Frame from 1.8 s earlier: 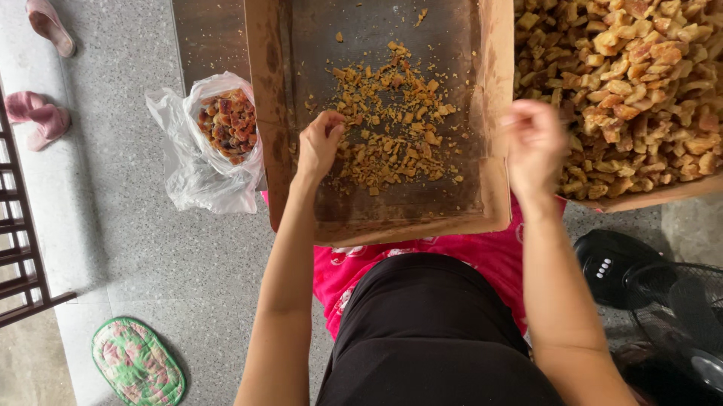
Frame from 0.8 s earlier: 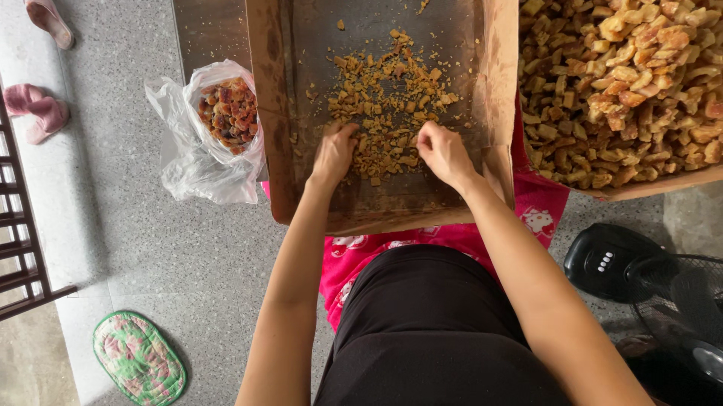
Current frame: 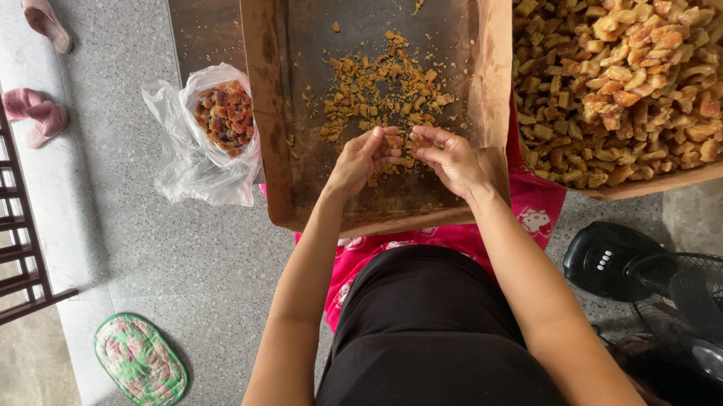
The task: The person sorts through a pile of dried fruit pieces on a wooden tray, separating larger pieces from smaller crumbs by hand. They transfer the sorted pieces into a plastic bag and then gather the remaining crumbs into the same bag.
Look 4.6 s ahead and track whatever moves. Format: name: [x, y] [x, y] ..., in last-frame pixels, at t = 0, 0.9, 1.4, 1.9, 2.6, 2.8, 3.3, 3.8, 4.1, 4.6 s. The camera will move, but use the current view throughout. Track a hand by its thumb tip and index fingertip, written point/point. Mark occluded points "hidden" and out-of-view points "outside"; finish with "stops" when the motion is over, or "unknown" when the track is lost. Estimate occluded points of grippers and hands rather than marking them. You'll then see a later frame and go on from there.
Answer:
yellow dried fruit chunk: [431, 128] [431, 128] [431, 128] [408, 109] [412, 126] [409, 127] hidden hidden hidden hidden
small yellow dried fruit piece: [458, 167] [458, 167] [458, 167] [458, 167] [458, 167] [458, 167] [458, 167] [458, 167] [448, 151] [430, 122]
left hand: [377, 130]/[394, 131] [353, 115]/[353, 106] [362, 116]/[359, 108] [363, 123]/[360, 110] [389, 134]/[387, 121] [397, 135]/[397, 122] [313, 109]/[316, 97] [336, 115]/[335, 104] [334, 113]/[324, 110] [358, 142]/[358, 138]
right hand: [421, 151]/[415, 130] [602, 78]/[602, 58] [441, 94]/[435, 90] [414, 114]/[405, 111] [414, 135]/[412, 120] [414, 133]/[408, 119] [518, 98]/[522, 85] [474, 127]/[471, 112] [441, 163]/[445, 134] [436, 122]/[430, 119]

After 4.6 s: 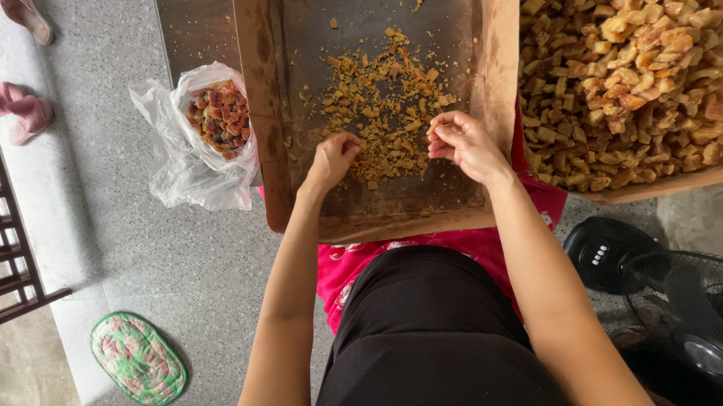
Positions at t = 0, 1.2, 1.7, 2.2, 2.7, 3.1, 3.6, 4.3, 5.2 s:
orange dried fruit piece: [432, 74] [432, 74] [450, 97] hidden hidden hidden hidden hidden hidden
left hand: [356, 146]/[356, 142] [384, 106]/[388, 100] [393, 71]/[394, 71] [382, 90]/[388, 90] [384, 138]/[383, 126] [366, 139]/[373, 123] [369, 181]/[362, 173] [348, 122]/[352, 122] [358, 117]/[365, 104]
right hand: [438, 128]/[431, 125] [443, 101]/[433, 93] [457, 86]/[446, 92] [542, 86]/[545, 74] [441, 126]/[443, 120] [472, 118]/[470, 109] [421, 148]/[414, 136] [420, 94]/[417, 90] [400, 102]/[391, 103]

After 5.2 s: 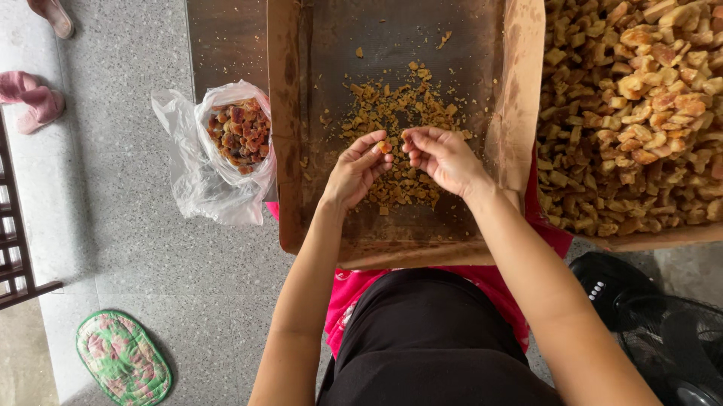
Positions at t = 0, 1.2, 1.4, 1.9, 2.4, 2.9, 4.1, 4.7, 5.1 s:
left hand: [374, 147]/[382, 135] [383, 182]/[382, 165] [271, 153]/[266, 140] [259, 127]/[262, 114] [373, 145]/[391, 141] [344, 90]/[348, 73] [358, 132]/[364, 121] [433, 142]/[436, 136] [416, 110]/[428, 90]
right hand: [418, 137]/[408, 137] [420, 180]/[409, 172] [533, 152]/[542, 139] [546, 148]/[546, 144] [440, 179]/[433, 150] [442, 171]/[463, 125] [442, 169]/[458, 126] [438, 165]/[454, 137] [438, 171]/[454, 130]

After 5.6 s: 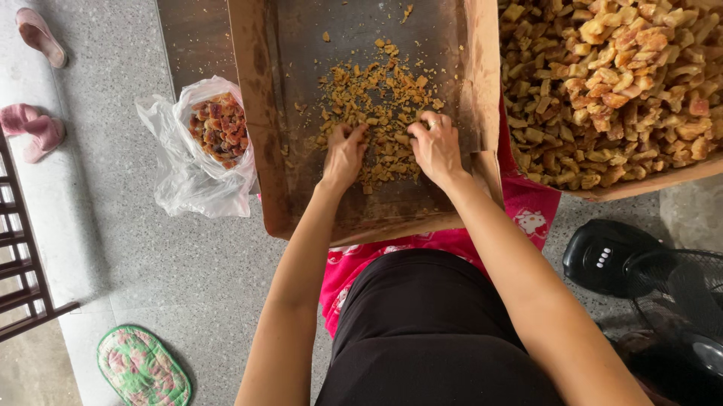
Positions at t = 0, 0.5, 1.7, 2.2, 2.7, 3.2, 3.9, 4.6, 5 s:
left hand: [362, 143]/[368, 125] [347, 159]/[349, 146] [348, 137]/[350, 133] [352, 148]/[348, 129] [377, 184]/[372, 194] [358, 203]/[349, 213] [305, 149]/[303, 128] [307, 107]/[295, 89] [339, 112]/[331, 103]
right hand: [417, 144]/[412, 133] [412, 136]/[405, 132] [473, 122]/[473, 106] [397, 147]/[402, 115] [414, 199]/[427, 200] [400, 207]/[401, 208] [365, 112]/[363, 107] [603, 65]/[602, 48] [430, 70]/[442, 47]

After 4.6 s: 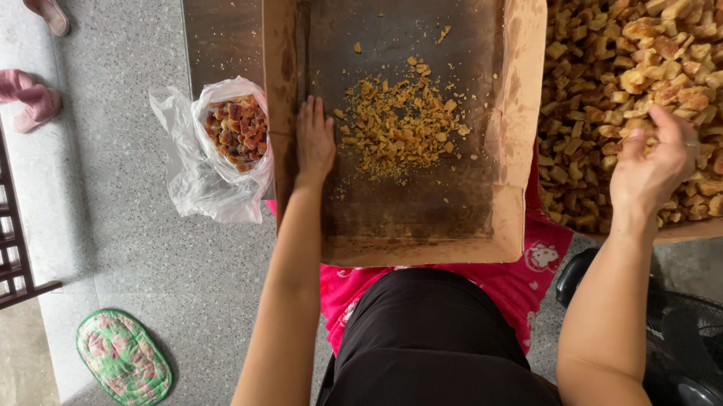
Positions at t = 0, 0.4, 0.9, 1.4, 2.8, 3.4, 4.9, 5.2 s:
left hand: [328, 117]/[317, 97] [361, 126]/[353, 115] [364, 139]/[367, 133] [340, 135]/[338, 117] [332, 152]/[338, 144] [382, 123]/[381, 116] [393, 127]/[395, 122] [389, 135]/[390, 128]
right hand: [647, 124]/[650, 108] [461, 95]/[476, 73] [416, 136]/[411, 123] [403, 134]/[396, 118] [456, 169]/[458, 157] [454, 174]/[466, 125] [462, 172]/[462, 127] [463, 171]/[462, 127]

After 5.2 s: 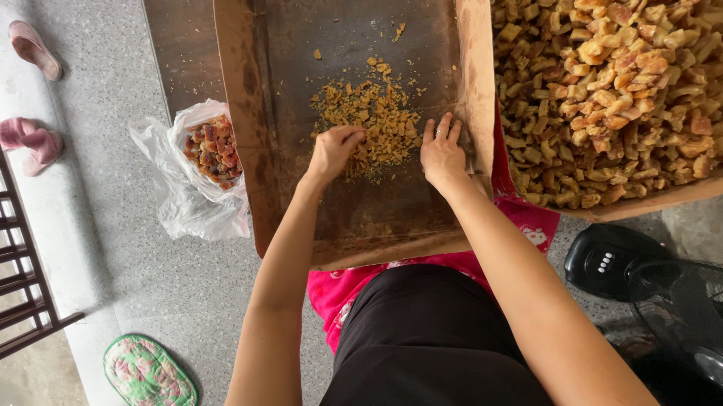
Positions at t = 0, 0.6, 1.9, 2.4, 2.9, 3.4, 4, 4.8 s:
left hand: [360, 133]/[361, 126] [354, 139]/[354, 132] [392, 156]/[388, 129] [409, 161]/[402, 124] [330, 154]/[320, 130] [357, 155]/[360, 147] [361, 147]/[362, 143] [317, 117]/[289, 103]
right hand: [440, 160]/[435, 117] [443, 160]/[434, 119] [444, 156]/[433, 117] [444, 166]/[429, 128] [412, 162]/[410, 145] [400, 143]/[396, 133] [414, 133]/[409, 124] [416, 40]/[432, 14]

